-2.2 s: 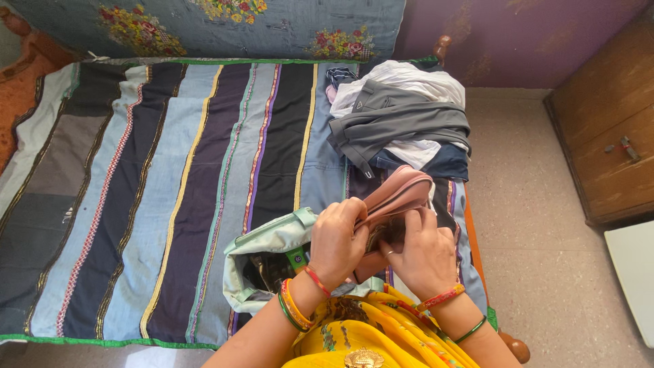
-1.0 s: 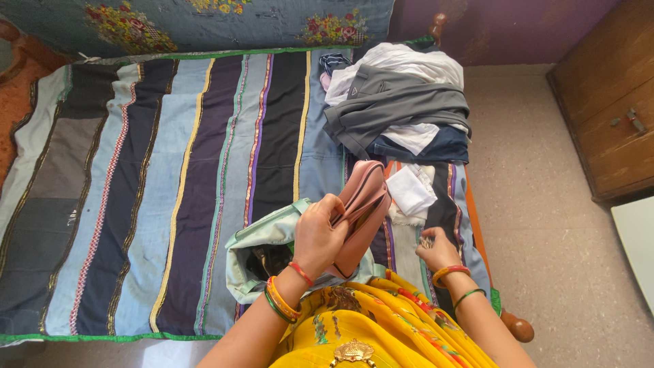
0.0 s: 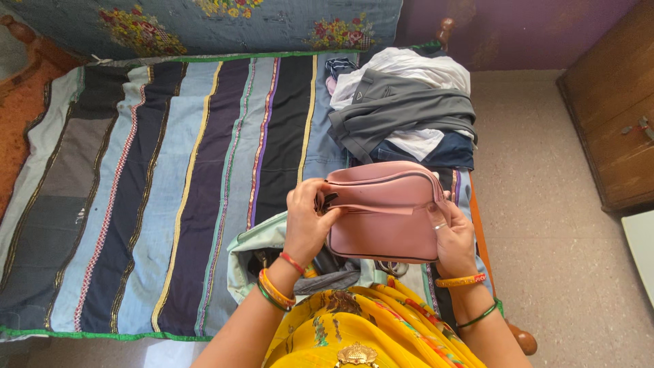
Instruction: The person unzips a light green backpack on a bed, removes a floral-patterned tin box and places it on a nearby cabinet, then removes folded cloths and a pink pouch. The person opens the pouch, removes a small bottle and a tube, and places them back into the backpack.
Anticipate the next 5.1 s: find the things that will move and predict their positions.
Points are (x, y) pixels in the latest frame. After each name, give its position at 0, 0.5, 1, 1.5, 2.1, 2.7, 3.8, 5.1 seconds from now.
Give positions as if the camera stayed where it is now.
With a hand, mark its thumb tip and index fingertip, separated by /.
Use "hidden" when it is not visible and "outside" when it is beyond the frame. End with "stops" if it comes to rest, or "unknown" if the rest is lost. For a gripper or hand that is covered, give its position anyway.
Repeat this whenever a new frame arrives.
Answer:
pink zip pouch: (386, 212) (383, 207) (366, 190) (381, 200) (368, 233) (331, 226) (350, 239) (356, 217)
left hand: (338, 211)/(329, 189) (337, 205)/(332, 205) (403, 235)/(392, 230) (389, 231)/(388, 202) (333, 218)/(334, 214) (337, 252)/(339, 237) (311, 198)/(313, 200) (370, 258)/(374, 229)
right hand: (432, 207)/(424, 198) (430, 210)/(430, 193) (414, 219)/(405, 205) (444, 220)/(430, 200) (425, 222)/(405, 220) (367, 234)/(364, 224) (374, 245)/(374, 214) (378, 209)/(381, 217)

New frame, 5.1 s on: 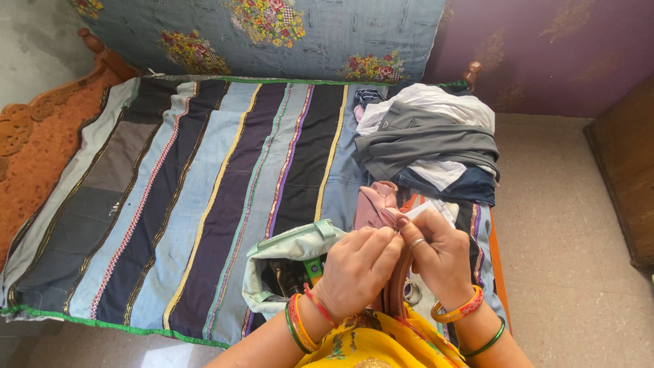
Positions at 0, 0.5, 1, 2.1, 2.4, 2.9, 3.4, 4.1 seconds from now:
pink zip pouch: (382, 225) (421, 224) (456, 211) (394, 208) (393, 207) (378, 245) (350, 257) (318, 255)
left hand: (394, 263)/(400, 235) (408, 302)/(421, 278) (380, 285)/(383, 264) (337, 212)/(337, 203) (335, 223)/(342, 212) (350, 254)/(352, 228) (340, 273)/(334, 248) (304, 301)/(297, 300)
right hand: (403, 221)/(404, 230) (463, 186)/(464, 205) (539, 166)/(537, 178) (434, 233)/(451, 208) (443, 225)/(460, 207) (409, 244)/(415, 231) (370, 254)/(362, 239) (333, 258)/(331, 245)

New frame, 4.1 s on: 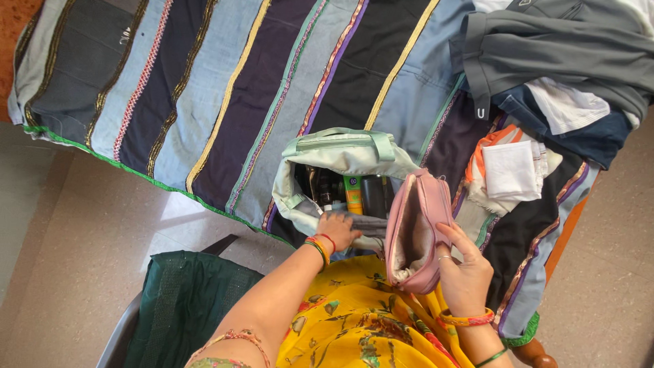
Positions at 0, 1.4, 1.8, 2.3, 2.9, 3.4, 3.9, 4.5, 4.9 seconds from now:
pink zip pouch: (418, 231) (405, 206) (410, 206) (399, 209) (382, 214) (382, 215) (385, 210) (393, 208) (395, 207)
light green backpack: (339, 186) (339, 186) (339, 186) (339, 186) (339, 186) (362, 174) (355, 175) (353, 170) (353, 170)
dark spray bottle with white nozzle: (325, 191) (359, 211) (394, 214) (389, 207) hidden hidden hidden hidden hidden
left hand: (359, 235)/(349, 226) (349, 229)/(353, 226) (389, 233)/(390, 232) (392, 221)/(385, 213) (348, 203)/(347, 204) (333, 153)/(333, 137) (321, 172)/(320, 171) (366, 216)/(368, 219) (391, 203)/(390, 201)
right hand: (440, 245)/(442, 225) (417, 220)/(421, 203) (416, 222)/(420, 204) (409, 228)/(408, 210) (398, 231)/(397, 215) (402, 227)/(403, 212) stops

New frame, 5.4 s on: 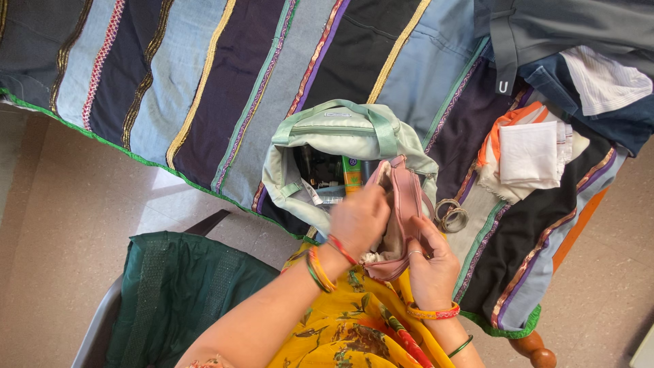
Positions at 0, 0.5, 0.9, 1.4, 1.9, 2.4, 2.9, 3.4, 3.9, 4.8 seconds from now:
pink zip pouch: (396, 217) (392, 214) (390, 213) (393, 215) (407, 215) (410, 212) (418, 224) (431, 223) stops
small clear bottle with gold cap: hidden hidden hidden (327, 193) (381, 195) (396, 197) (424, 224) stops
left hand: (380, 203)/(377, 204) (309, 153)/(308, 153) (314, 149)/(313, 149) (332, 192)/(327, 192) (391, 210)/(378, 190) (403, 226)/(392, 184) (369, 195)/(366, 186) (355, 211)/(346, 206) (369, 127)/(365, 124) (378, 195)/(362, 188)
right hand: (412, 240)/(414, 220) (415, 237)/(419, 216) (413, 236)/(417, 216) (415, 238)/(417, 217) (424, 238)/(428, 218) (426, 243)/(428, 222) (445, 251)/(448, 232) (455, 254)/(462, 236) (457, 257)/(466, 238) (457, 257)/(467, 238)

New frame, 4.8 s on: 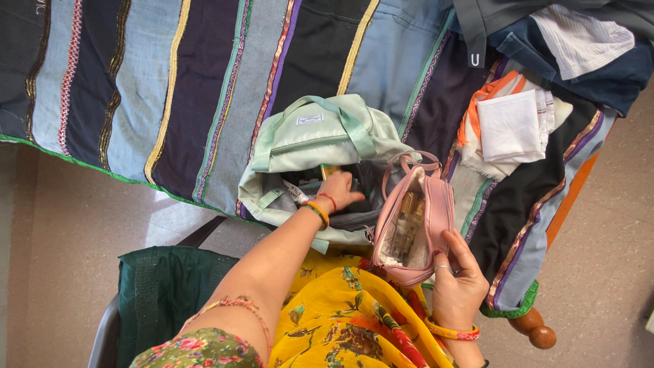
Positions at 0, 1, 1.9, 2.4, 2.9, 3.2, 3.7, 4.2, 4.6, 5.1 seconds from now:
pink zip pouch: (414, 224) (413, 228) (483, 276) outside outside outside outside outside outside outside
green and yellow tube: (329, 172) hidden (466, 303) (531, 367) outside outside outside hidden hidden hidden
left hand: (362, 195)/(346, 189) (348, 166)/(336, 156) (464, 311)/(458, 263) outside/(531, 343) outside outside outside outside outside outside
right hand: (439, 254)/(447, 234) (439, 258)/(446, 237) (518, 313)/(534, 282) outside outside outside outside outside outside outside

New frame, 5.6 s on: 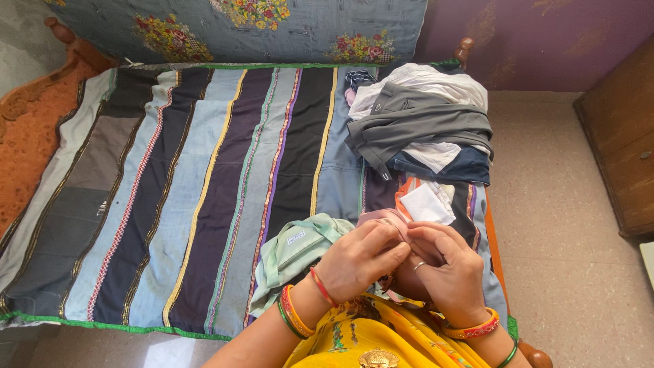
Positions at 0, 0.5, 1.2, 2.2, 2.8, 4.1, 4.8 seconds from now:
pink zip pouch: (399, 243) (394, 242) (390, 243) (359, 236) (385, 228) (407, 230) (310, 232)
left hand: (392, 266)/(408, 247) (392, 262)/(398, 244) (384, 266)/(391, 250) (375, 240)/(372, 239) (302, 203)/(301, 205) (347, 219)/(340, 223) (339, 176)/(354, 163)
right hand: (415, 256)/(414, 232) (411, 263)/(405, 230) (404, 265)/(402, 234) (392, 256)/(391, 232) (428, 245)/(450, 219) (438, 222)/(437, 212) (381, 249)/(362, 239)

